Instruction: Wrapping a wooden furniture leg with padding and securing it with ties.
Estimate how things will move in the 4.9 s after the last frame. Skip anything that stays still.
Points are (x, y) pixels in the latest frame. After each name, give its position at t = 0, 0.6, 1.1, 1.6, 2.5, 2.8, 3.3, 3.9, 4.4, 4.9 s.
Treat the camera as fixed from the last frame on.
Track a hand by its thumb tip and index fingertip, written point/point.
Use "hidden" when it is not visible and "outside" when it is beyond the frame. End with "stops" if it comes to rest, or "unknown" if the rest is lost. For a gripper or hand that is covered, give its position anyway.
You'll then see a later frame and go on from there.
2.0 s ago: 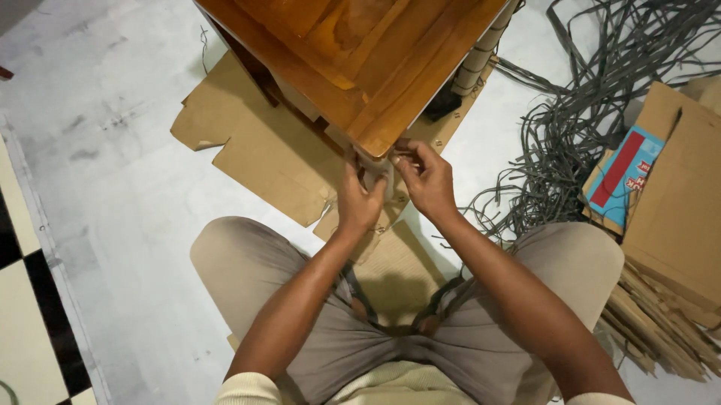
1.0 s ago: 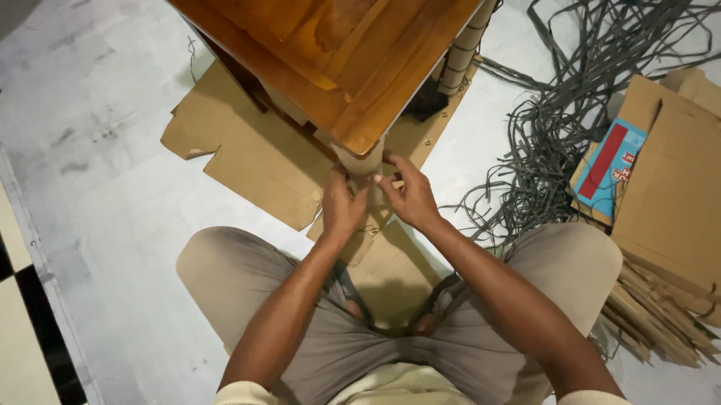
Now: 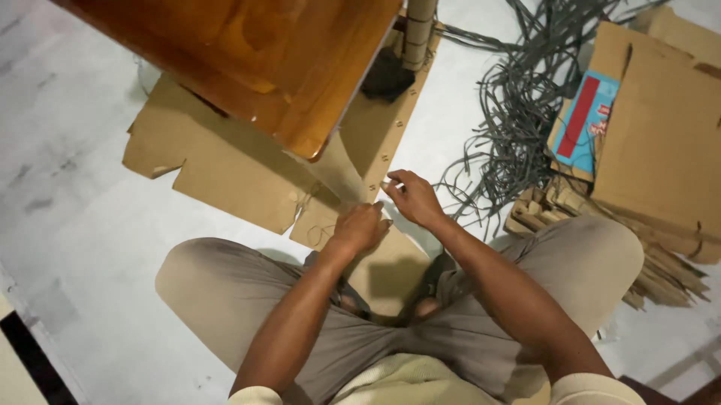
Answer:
dark plastic tie: hidden hidden hidden hidden (462, 170) (448, 177) (435, 178) (420, 172) (420, 170) (395, 180)
left hand: (388, 223)/(379, 210) (417, 244)/(415, 229) (420, 245)/(418, 228) (417, 240)/(416, 223) (422, 209)/(420, 196) (427, 194)/(430, 175) (430, 194)/(433, 192) (374, 168)/(386, 170) (373, 169)/(383, 172) (364, 174)/(376, 177)
right hand: (384, 185)/(389, 173) (464, 197)/(476, 191) (504, 171)/(512, 168) (470, 181)/(482, 169) (471, 150)/(459, 158) (467, 163)/(453, 170) (439, 162)/(422, 161) (456, 166)/(455, 179) (491, 161)/(499, 157) (411, 181)/(414, 188)

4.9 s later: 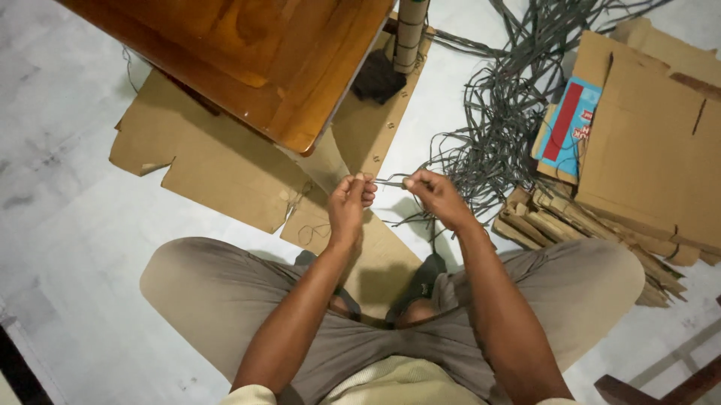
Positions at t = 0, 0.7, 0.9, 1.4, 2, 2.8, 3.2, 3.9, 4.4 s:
brown cardboard padding sleeve: (326, 163) (330, 157) (330, 154) (331, 170) (333, 179) (318, 182) stops
dark plastic tie: (391, 182) (409, 157) (401, 161) (381, 145) (352, 153) (294, 159) (298, 179) (323, 174) (329, 178)
left hand: (361, 176)/(372, 180) (354, 159)/(301, 149) (345, 149)/(292, 139) (346, 149)/(325, 131) (339, 163)/(326, 136) (286, 147)/(288, 148) (291, 157)/(297, 160) (321, 176)/(320, 173) (329, 193)/(328, 190)
right hand: (406, 184)/(409, 192) (417, 157)/(415, 167) (410, 162)/(408, 172) (386, 137)/(381, 136) (319, 168)/(332, 150) (322, 165)/(337, 148) (315, 161)/(327, 139) (346, 174)/(343, 175) (342, 180)/(340, 181)

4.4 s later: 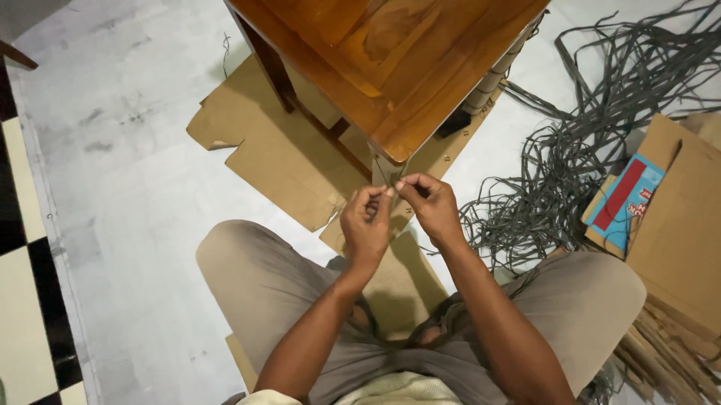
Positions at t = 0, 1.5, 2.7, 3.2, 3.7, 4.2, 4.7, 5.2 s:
left hand: (388, 194)/(386, 192) (386, 202)/(374, 178) (387, 197)/(384, 194) (389, 196)/(383, 196) (373, 183)/(379, 191) (378, 186)/(379, 190) (379, 191)/(387, 187) (375, 189)/(369, 185)
right hand: (400, 185)/(397, 186) (392, 192)/(389, 191) (405, 199)/(401, 199) (408, 198)/(399, 187) (398, 193)/(400, 188) (398, 186)/(400, 186) (394, 193)/(397, 191) (410, 188)/(408, 180)

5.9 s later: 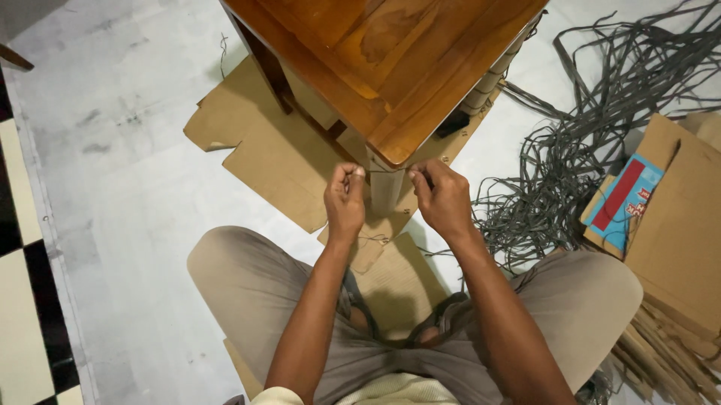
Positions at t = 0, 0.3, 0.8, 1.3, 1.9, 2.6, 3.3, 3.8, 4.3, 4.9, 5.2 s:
left hand: (360, 170)/(364, 176) (359, 169)/(362, 172) (371, 193)/(369, 193) (383, 192)/(381, 189) (377, 189)/(378, 175) (380, 185)/(380, 176) (384, 185)/(382, 178) (382, 183)/(382, 183) (371, 173)/(375, 174) (376, 173)/(378, 175) (388, 176)/(389, 173)
right hand: (412, 172)/(414, 171) (412, 174)/(415, 174) (407, 183)/(404, 182) (394, 193)/(391, 182) (397, 184)/(398, 180) (399, 184)/(400, 180) (393, 189)/(390, 185) (394, 190)/(391, 187) (409, 185)/(411, 181) (401, 194)/(403, 190) (398, 197)/(402, 193)

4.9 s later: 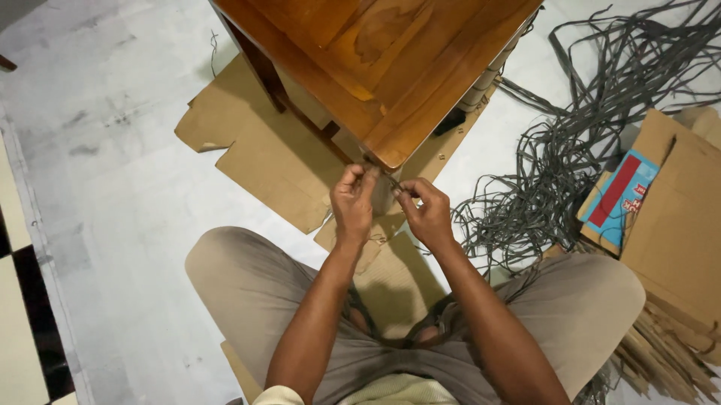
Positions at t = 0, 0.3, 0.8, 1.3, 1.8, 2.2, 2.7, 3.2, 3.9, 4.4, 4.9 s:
dark plastic tie: (386, 174) (392, 174) (372, 166) stops
dark plastic tie: hidden hidden hidden (455, 239) (453, 240) (461, 237) (441, 230) (433, 229) (442, 211) (423, 199) (412, 183)
left hand: (372, 172)/(374, 173) (385, 175)/(385, 172) (385, 189)/(388, 189) (443, 246)/(440, 245) (436, 255)/(434, 255) (444, 242)/(442, 241) (441, 221)/(443, 220) (435, 219)/(437, 215) (434, 219)/(435, 221) (399, 202)/(397, 204) (350, 153)/(347, 131)
right hand: (398, 192)/(400, 188) (394, 195)/(399, 191) (414, 198)/(413, 193) (469, 224)/(468, 225) (489, 243)/(499, 240) (482, 212)/(477, 211) (444, 243)/(446, 239) (438, 255)/(434, 247) (451, 205)/(445, 210) (445, 190)/(448, 198) (406, 151)/(405, 142)

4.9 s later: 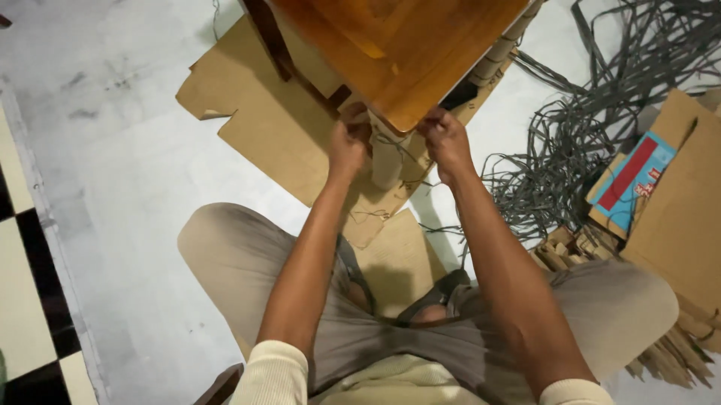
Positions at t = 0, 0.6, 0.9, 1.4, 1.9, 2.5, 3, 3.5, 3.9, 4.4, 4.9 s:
dark plastic tie: (426, 160) (415, 163) (417, 167) (403, 157) (386, 181) (387, 183) (385, 178) (384, 165) (374, 157) (376, 159) (389, 169)
left hand: (363, 127)/(360, 104) (371, 134)/(375, 120) (359, 137)/(361, 132) (365, 164)/(366, 164) (381, 173)/(382, 174) (385, 177)/(386, 181) (384, 174)/(384, 177) (371, 171)/(368, 169) (346, 152)/(344, 148) (353, 128)/(357, 118) (370, 137)/(374, 127)
right hand: (421, 126)/(421, 116) (401, 123)/(397, 114) (410, 136)/(405, 119) (409, 152)/(408, 155) (393, 181)/(395, 182) (390, 189)/(383, 187) (391, 188)/(383, 182) (395, 181)/(391, 178) (390, 179)/(388, 177) (390, 181)/(389, 181) (406, 175)/(414, 165)

